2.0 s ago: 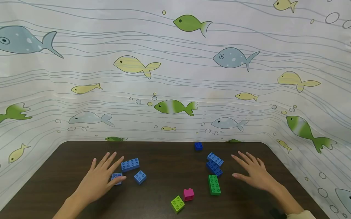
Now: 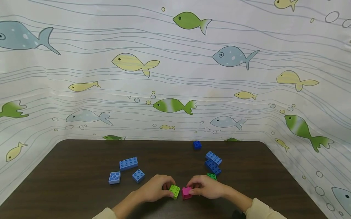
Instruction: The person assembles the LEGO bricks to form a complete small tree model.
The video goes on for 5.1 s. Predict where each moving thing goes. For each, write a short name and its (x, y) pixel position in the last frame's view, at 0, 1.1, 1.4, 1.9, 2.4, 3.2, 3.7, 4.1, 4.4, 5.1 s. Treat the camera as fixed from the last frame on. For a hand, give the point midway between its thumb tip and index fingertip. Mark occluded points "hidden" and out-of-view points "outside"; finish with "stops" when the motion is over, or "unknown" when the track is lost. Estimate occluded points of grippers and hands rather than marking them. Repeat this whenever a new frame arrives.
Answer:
pink square brick: (187, 193) (188, 192) (185, 183) (177, 182) stops
left hand: (173, 193) (170, 190) (170, 190) (170, 189) (170, 184) (172, 186) stops
right hand: (186, 193) (186, 194) (183, 186) (175, 186) stops

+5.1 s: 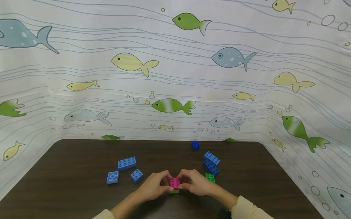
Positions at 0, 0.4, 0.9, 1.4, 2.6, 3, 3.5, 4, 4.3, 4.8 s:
light blue square brick: (137, 176) (137, 176) (137, 176) (137, 176) (137, 178) (138, 178) (146, 176) (163, 176) (170, 178) (174, 180)
left hand: (170, 187) (170, 187) (170, 188) (165, 179) (133, 179) (133, 179) (142, 177) (159, 178) (166, 179) (170, 182)

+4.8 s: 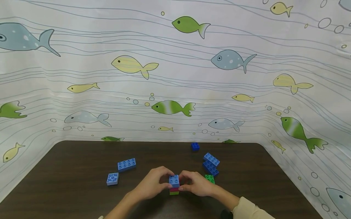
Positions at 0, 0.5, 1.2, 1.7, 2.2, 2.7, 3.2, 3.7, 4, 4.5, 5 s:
right hand: (175, 187) (175, 186) (175, 183) (176, 184) (176, 184) (175, 185) (175, 185) (176, 184) (183, 178) (202, 177) (205, 183)

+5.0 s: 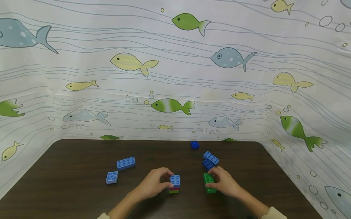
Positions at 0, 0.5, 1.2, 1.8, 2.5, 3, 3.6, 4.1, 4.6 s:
long green brick: (210, 182) (206, 182) (203, 177) (188, 176) (183, 178) stops
right hand: (204, 182) (203, 183) (199, 177) (184, 176) (180, 179) stops

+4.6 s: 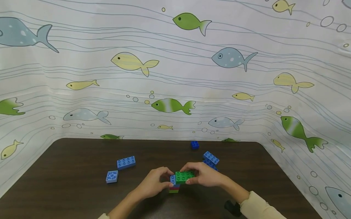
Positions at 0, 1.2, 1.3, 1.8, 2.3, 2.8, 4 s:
long light blue brick: (126, 162) (126, 162) (129, 161) (128, 162) (130, 163) (131, 164) (162, 173)
left hand: (171, 183) (131, 158) (130, 158) (126, 161) (127, 164) (127, 164) (161, 174)

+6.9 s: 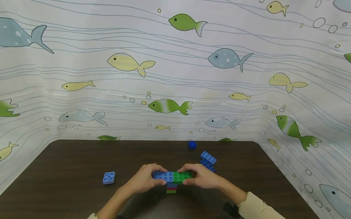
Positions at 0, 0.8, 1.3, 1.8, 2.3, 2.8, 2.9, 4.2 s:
long dark blue brick: (207, 165) (207, 165) (206, 167) (206, 168) (206, 167) (197, 158) (192, 158) (177, 175)
right hand: (177, 180) (200, 164) (204, 168) (203, 169) (203, 168) (193, 159) (188, 161) (174, 176)

